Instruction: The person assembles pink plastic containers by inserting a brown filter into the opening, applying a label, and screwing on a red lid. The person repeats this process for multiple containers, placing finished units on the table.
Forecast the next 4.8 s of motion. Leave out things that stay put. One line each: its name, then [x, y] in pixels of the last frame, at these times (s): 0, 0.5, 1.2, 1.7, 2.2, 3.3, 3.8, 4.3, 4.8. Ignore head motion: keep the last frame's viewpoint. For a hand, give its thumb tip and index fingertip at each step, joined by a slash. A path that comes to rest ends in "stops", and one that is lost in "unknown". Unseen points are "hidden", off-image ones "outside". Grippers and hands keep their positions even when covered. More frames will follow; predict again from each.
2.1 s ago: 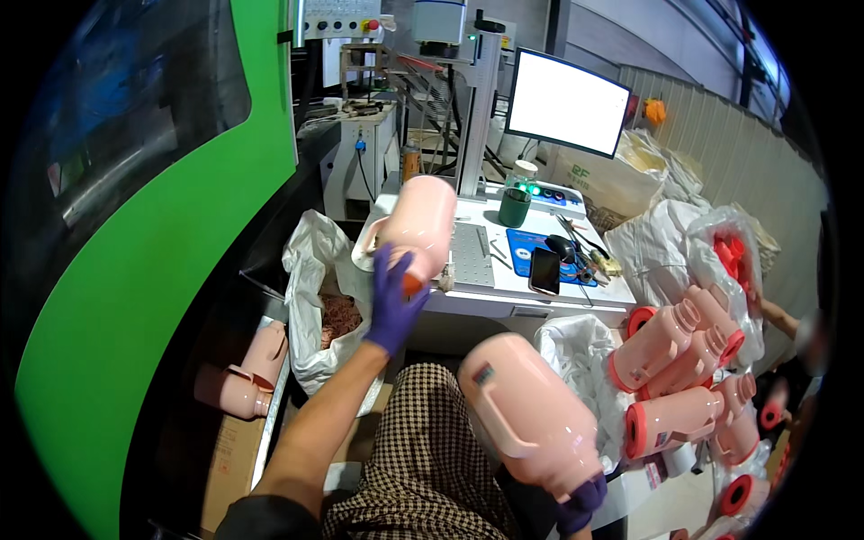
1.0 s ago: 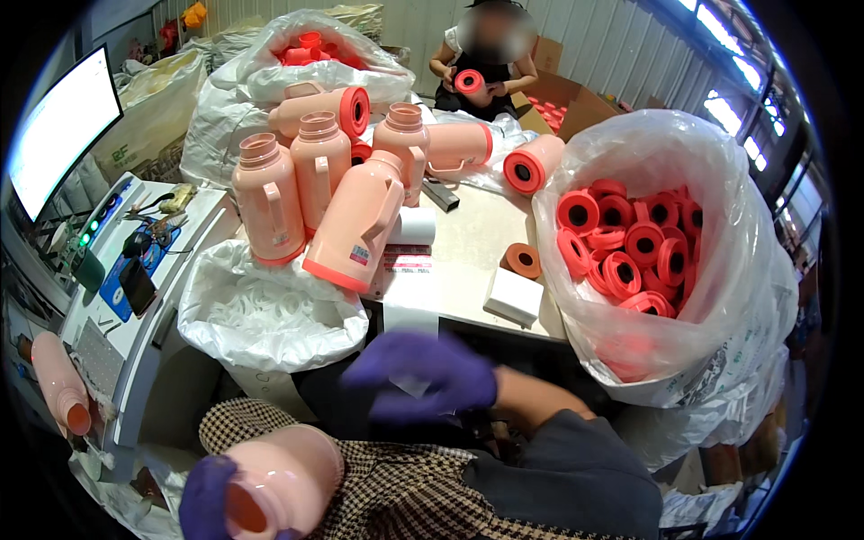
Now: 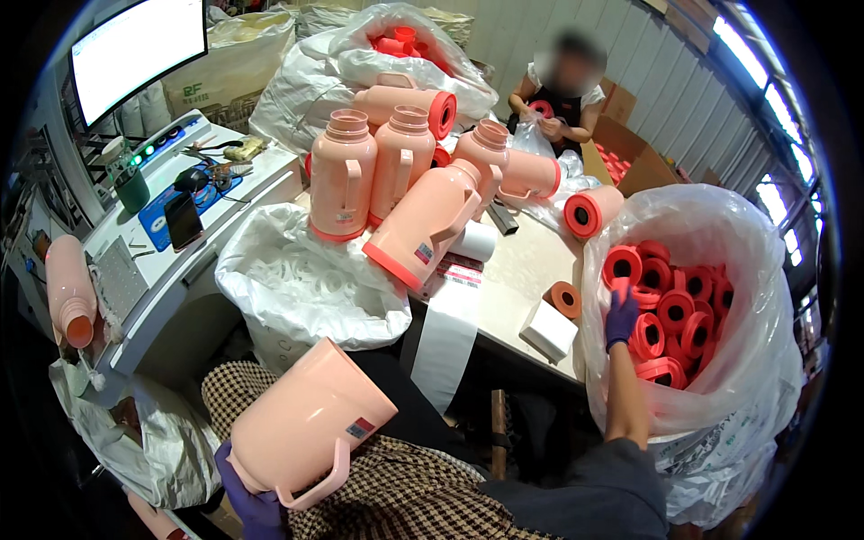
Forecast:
pink container with handle: [311, 425] [320, 407] [307, 428] [347, 422] [461, 332] [597, 293] [657, 196] [627, 200] [627, 200]
pink container with red lid: [424, 225] [424, 225] [424, 225] [424, 225] [424, 225] [424, 225] [424, 225] [424, 225] [536, 156]
red round lid: [622, 269] [373, 345] [384, 368] [434, 405] [471, 420] [556, 369] [644, 219] [623, 211] [623, 211]
left hand: [271, 474]/[232, 441] [243, 446]/[240, 423] [213, 469]/[218, 450] [229, 436]/[231, 410] [249, 327]/[274, 336] [269, 333]/[292, 319] [314, 355]/[329, 345] [340, 379]/[345, 362] [362, 400]/[361, 377]
right hand: [617, 296]/[628, 286] [409, 378]/[395, 321] [413, 378]/[382, 345] [454, 380]/[445, 334] [496, 388]/[469, 371] [603, 351]/[576, 328] [645, 220]/[659, 212] [493, 239]/[495, 219] [548, 181]/[558, 176]

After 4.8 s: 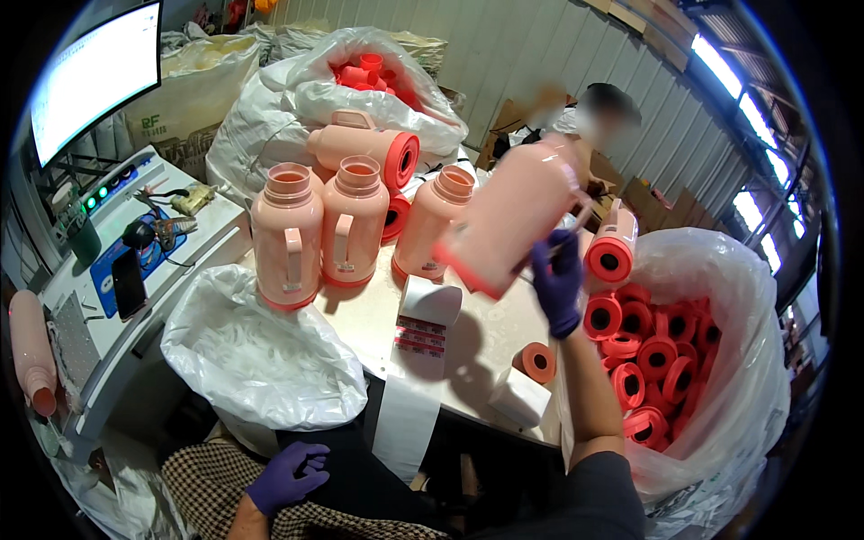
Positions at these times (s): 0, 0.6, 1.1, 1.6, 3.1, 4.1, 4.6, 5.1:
pink container with red lid: [513, 216] [526, 233] stops
pink container with red lid: [432, 224] [432, 224] [460, 211] hidden hidden hidden hidden hidden
small pink plastic insert: hidden hidden hidden hidden hidden hidden [239, 525] outside
left hand: [325, 477]/[323, 452] [335, 485]/[331, 458] [330, 485]/[325, 459] [333, 478]/[327, 450] outside unknown
right hand: [526, 244]/[538, 239] [518, 228]/[533, 208] [477, 226]/[480, 223] [373, 215]/[381, 170] [231, 533]/[208, 537] [277, 531]/[246, 535] outside/[187, 511] outside/[209, 539]

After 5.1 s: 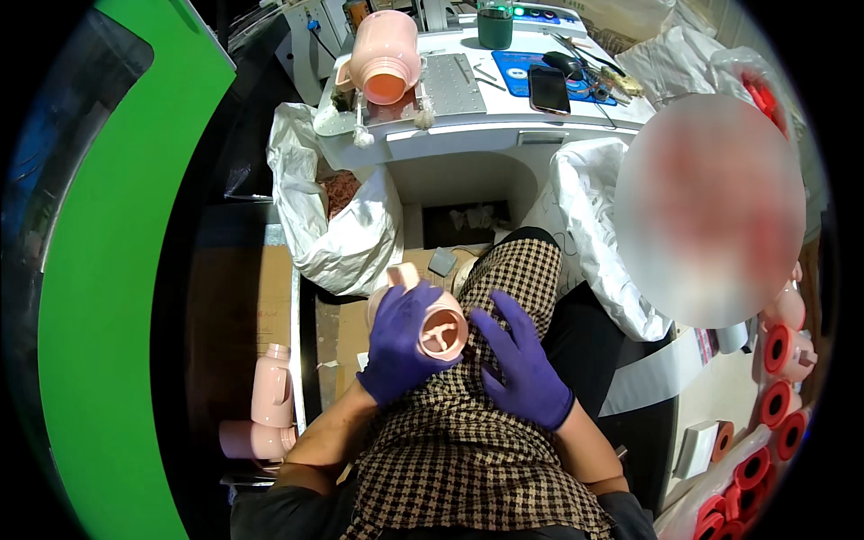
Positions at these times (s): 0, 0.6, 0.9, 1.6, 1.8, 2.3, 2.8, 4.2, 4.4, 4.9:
pink container with handle: [416, 317] [414, 300] [427, 304] [383, 343] [387, 345] [411, 320] [426, 318] [404, 306] [414, 303] [477, 325]
small pink plastic insert: [439, 332] [462, 345] [473, 351] [578, 361] [307, 212] hidden hidden hidden hidden hidden
left hand: [454, 338]/[435, 289] [476, 362]/[485, 328] [475, 346]/[473, 316] [428, 362]/[393, 317] [438, 371]/[406, 328] [433, 346]/[404, 304] [446, 339]/[426, 303] [462, 349]/[457, 291] [465, 341]/[447, 278] [428, 405]/[451, 398]
right hand: [479, 361]/[473, 312] [454, 380]/[454, 353] [468, 383]/[470, 365] [533, 328]/[531, 326] [355, 251]/[314, 209] [620, 259]/[620, 245] [638, 249]/[636, 245] [460, 362]/[446, 345] [458, 372]/[439, 342] [693, 352]/[698, 346]

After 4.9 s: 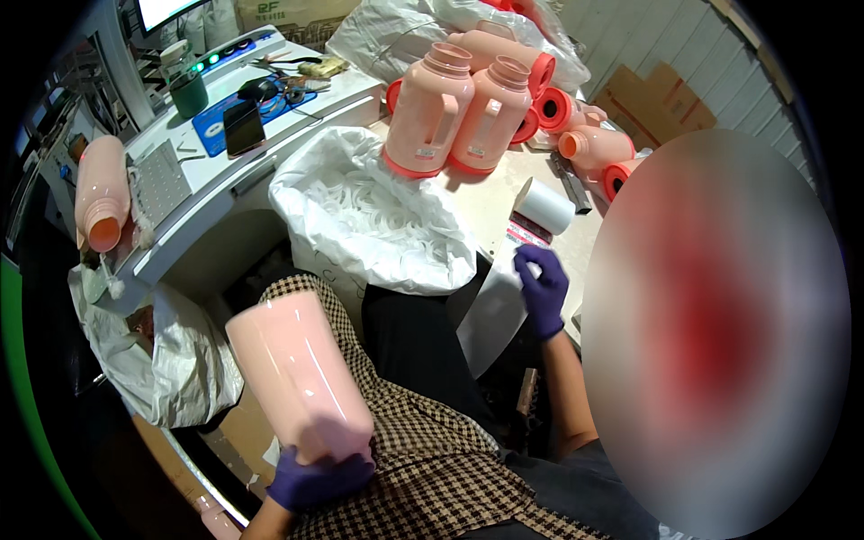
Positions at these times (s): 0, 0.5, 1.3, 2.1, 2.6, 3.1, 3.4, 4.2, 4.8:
pink container with handle: [103, 190] [103, 190] [103, 190] [103, 190] [119, 261] [400, 326] [353, 411] [264, 375] [319, 333]
pink container with handle: [302, 382] [315, 368] [321, 373] [190, 413] [81, 401] [95, 203] [89, 199] [103, 188] [103, 188]
red round lid: hidden hidden hidden hidden hidden hidden hidden [706, 353] [683, 360]
small barcode label: hidden [517, 224] [323, 327] hidden hidden [365, 293] hidden hidden [349, 375]
left hand: [327, 468]/[336, 452] [332, 453]/[351, 440] [323, 422]/[372, 426] [225, 474]/[188, 459] [137, 465]/[112, 475] [137, 221]/[107, 214] [129, 222]/[92, 212] [194, 385]/[167, 320] [252, 356]/[233, 327]
right hand: [517, 260]/[520, 252] [516, 232]/[522, 228] [333, 307]/[336, 313] [256, 254]/[230, 222] [189, 290]/[174, 286] [509, 336]/[511, 311] [442, 372]/[442, 355] [561, 319]/[568, 301] [696, 344]/[703, 339]

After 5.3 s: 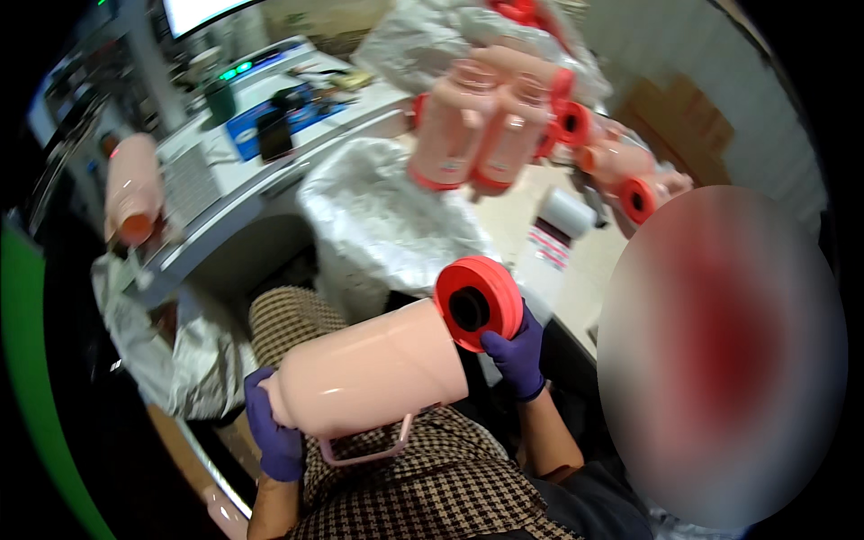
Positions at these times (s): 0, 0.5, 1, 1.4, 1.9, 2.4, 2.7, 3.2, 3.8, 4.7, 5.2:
pink container with handle: [367, 371] [338, 365] [339, 385] [385, 388] [382, 375] [441, 364] [599, 272] [672, 159] hidden hidden hidden
pink container with handle: [225, 513] [225, 513] [225, 513] [225, 513] [225, 513] [225, 513] [225, 513] [225, 513] [225, 513] [211, 465] [289, 437]
red round lid: [477, 304] [390, 316] [433, 361] [505, 392] [484, 373] [540, 365] [623, 239] [655, 165] hidden hidden hidden
small pink plastic insert: hidden hidden hidden hidden hidden hidden hidden hidden hidden [193, 421] [337, 418]
small barcode label: [386, 382] [403, 386] [415, 408] [429, 431] [426, 427] hidden hidden hidden hidden hidden hidden
left hand: [261, 388]/[273, 373] [268, 397]/[255, 382] [244, 404]/[240, 390] [272, 379]/[277, 359] [266, 366]/[279, 354] [310, 356]/[302, 328] [416, 394]/[390, 314] [338, 381]/[331, 359] [254, 435]/[246, 424] [179, 488]/[190, 490] [228, 421]/[231, 414]
right hand: [478, 329]/[490, 287] [428, 356]/[424, 297] [524, 321]/[469, 272] [514, 352]/[486, 261] [517, 359]/[523, 275] [506, 368]/[494, 337] [571, 350]/[561, 328] [644, 153]/[638, 150] [490, 262]/[481, 232] [336, 424]/[315, 404] [341, 471]/[337, 432]

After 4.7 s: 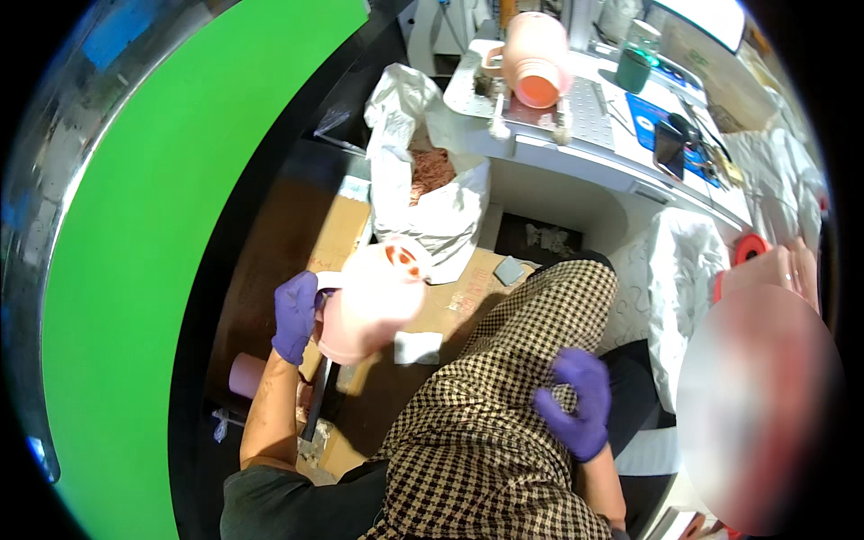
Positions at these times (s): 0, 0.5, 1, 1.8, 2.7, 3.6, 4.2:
pink container with handle: [374, 300] [482, 359] [487, 320] [448, 342] [508, 334] [494, 321] [496, 309]
small pink plastic insert: [404, 258] [521, 383] [511, 373] [409, 157] hidden hidden hidden
left hand: [320, 283]/[326, 293] [457, 299]/[464, 296] [514, 381]/[533, 331] [466, 378]/[456, 355] [507, 370]/[494, 359] [499, 352]/[486, 298] [521, 357]/[535, 301]
right hand: [542, 395]/[554, 370] [475, 418]/[506, 390] [523, 390]/[524, 375] [449, 214]/[439, 154] [667, 294]/[676, 295] [684, 297]/[693, 303] [517, 356]/[515, 344]

